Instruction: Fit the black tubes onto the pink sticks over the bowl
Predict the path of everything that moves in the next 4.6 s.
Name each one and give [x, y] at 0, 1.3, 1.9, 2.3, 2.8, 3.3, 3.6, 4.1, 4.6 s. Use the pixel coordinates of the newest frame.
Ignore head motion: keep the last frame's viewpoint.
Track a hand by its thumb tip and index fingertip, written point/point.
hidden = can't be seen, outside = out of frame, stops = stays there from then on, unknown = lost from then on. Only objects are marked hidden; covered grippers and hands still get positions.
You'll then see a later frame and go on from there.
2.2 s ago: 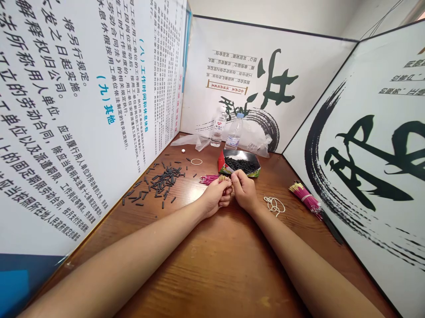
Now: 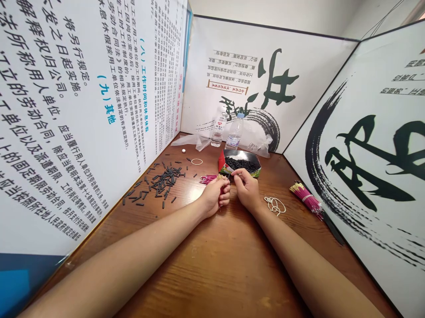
left hand: [231, 180]/[225, 184] [230, 188]/[226, 188] [226, 184]/[227, 187] [226, 184]/[228, 187] [226, 184]/[228, 185] [228, 184]/[227, 186] [232, 183]/[227, 183] [233, 182]/[226, 183] [233, 191]/[231, 191]

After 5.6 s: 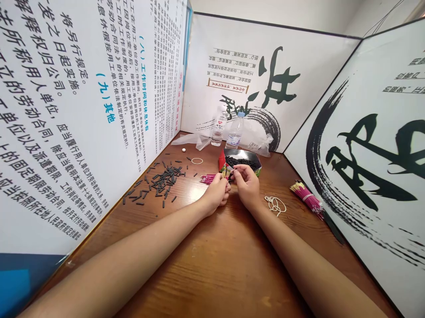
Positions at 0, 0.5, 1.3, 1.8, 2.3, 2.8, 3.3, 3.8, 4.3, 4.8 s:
right hand: [235, 171]/[234, 169] [236, 171]/[233, 170] [235, 172]/[231, 172] [229, 176]/[228, 172] [237, 174]/[232, 171] [235, 181]/[233, 175] [235, 181]/[232, 177] [235, 180]/[234, 173] [236, 179]/[235, 170] [244, 175]/[237, 179]

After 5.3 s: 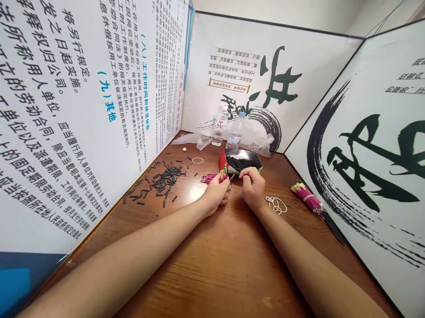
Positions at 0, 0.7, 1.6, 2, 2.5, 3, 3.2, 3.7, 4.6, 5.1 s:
right hand: [246, 175]/[240, 180] [246, 176]/[241, 181] [246, 176]/[240, 181] [233, 177]/[234, 172] [231, 177]/[231, 171] [237, 175]/[234, 169] [239, 177]/[237, 170] [235, 181]/[234, 178] [237, 178]/[235, 168] [242, 175]/[232, 173]

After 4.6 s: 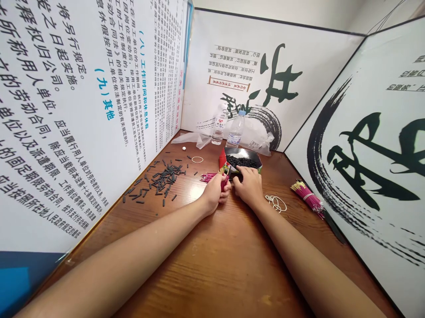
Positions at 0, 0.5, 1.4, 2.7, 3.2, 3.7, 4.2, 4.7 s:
right hand: [236, 177]/[235, 167] [242, 174]/[232, 172] [239, 177]/[233, 182] [241, 171]/[239, 176] [242, 170]/[240, 177] [240, 171]/[239, 177] [233, 174]/[233, 170] [230, 175]/[230, 171]

